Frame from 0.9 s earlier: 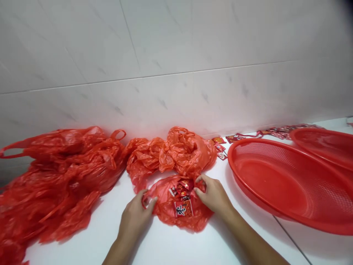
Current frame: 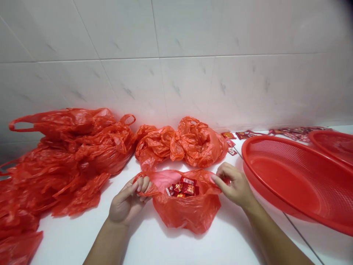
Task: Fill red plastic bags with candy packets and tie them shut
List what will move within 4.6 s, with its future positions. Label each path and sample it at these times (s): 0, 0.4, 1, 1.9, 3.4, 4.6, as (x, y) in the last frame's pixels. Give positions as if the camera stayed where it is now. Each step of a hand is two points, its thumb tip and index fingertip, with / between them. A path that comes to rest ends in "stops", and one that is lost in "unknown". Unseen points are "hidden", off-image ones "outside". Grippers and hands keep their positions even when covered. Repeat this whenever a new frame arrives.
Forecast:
red plastic bag: (183, 204) (184, 203) (193, 219) (200, 216) (197, 233) (189, 214)
left hand: (138, 182)/(136, 193) (139, 178)/(136, 190) (170, 179)/(172, 177) (189, 183)/(188, 188) (177, 195)/(169, 204) (170, 184)/(167, 205)
right hand: (213, 175)/(219, 180) (211, 186)/(220, 194) (213, 185)/(206, 162) (199, 175)/(197, 194) (202, 201)/(195, 199) (208, 186)/(210, 201)

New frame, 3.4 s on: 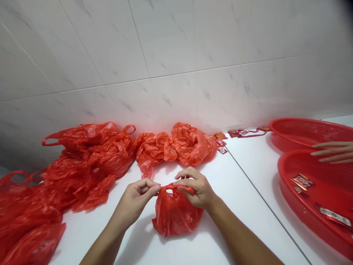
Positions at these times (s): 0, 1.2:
red plastic bag: (175, 211) (174, 202)
right hand: (180, 188)/(175, 188) (189, 179)/(193, 192)

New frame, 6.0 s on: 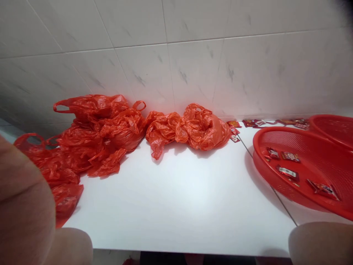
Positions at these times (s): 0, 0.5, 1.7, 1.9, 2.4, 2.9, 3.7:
red plastic bag: hidden hidden (163, 180) (182, 176) (203, 170) (201, 169) (190, 180)

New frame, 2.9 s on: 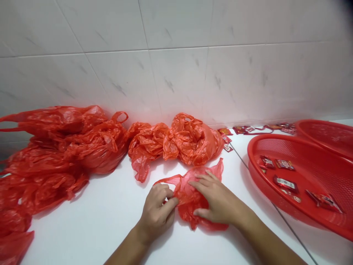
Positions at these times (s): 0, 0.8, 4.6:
red plastic bag: (196, 195) (184, 209) (194, 199)
handful of red candy packets: (288, 183) (288, 183) (273, 146)
left hand: (170, 200)/(177, 206) (170, 216)/(165, 185) (182, 221)/(185, 190)
right hand: (197, 208)/(188, 192) (199, 201)/(206, 212) (260, 142)/(265, 138)

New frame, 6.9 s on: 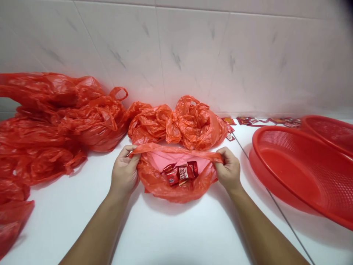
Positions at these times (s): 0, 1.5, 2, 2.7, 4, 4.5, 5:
red plastic bag: (176, 175) (184, 227) (187, 213) (192, 215) (182, 219) (184, 202) (180, 165)
left hand: (142, 152)/(137, 152) (171, 233)/(185, 188) (183, 205)/(178, 174) (184, 189)/(189, 178) (185, 179)/(193, 181) (170, 169)/(166, 170) (148, 152)/(142, 150)
right hand: (214, 159)/(218, 163) (183, 255)/(173, 172) (188, 181)/(174, 181) (191, 175)/(186, 196) (191, 187)/(185, 192) (196, 173)/(198, 179) (212, 156)/(202, 166)

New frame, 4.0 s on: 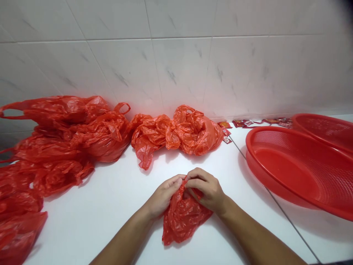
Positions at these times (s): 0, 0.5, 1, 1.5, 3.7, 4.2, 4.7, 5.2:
red plastic bag: (183, 215) (184, 200) (179, 168) (178, 183) (172, 215) (73, 220) hidden hidden
left hand: (184, 179)/(192, 181) (171, 171)/(168, 172) (150, 157)/(145, 156) (157, 160)/(152, 161) unknown
right hand: (191, 186)/(184, 191) (194, 173)/(196, 179) (207, 157)/(200, 167) (203, 153)/(207, 167) (176, 216)/(168, 210) (174, 217)/(167, 196) (173, 214)/(166, 194) (174, 208)/(167, 180)

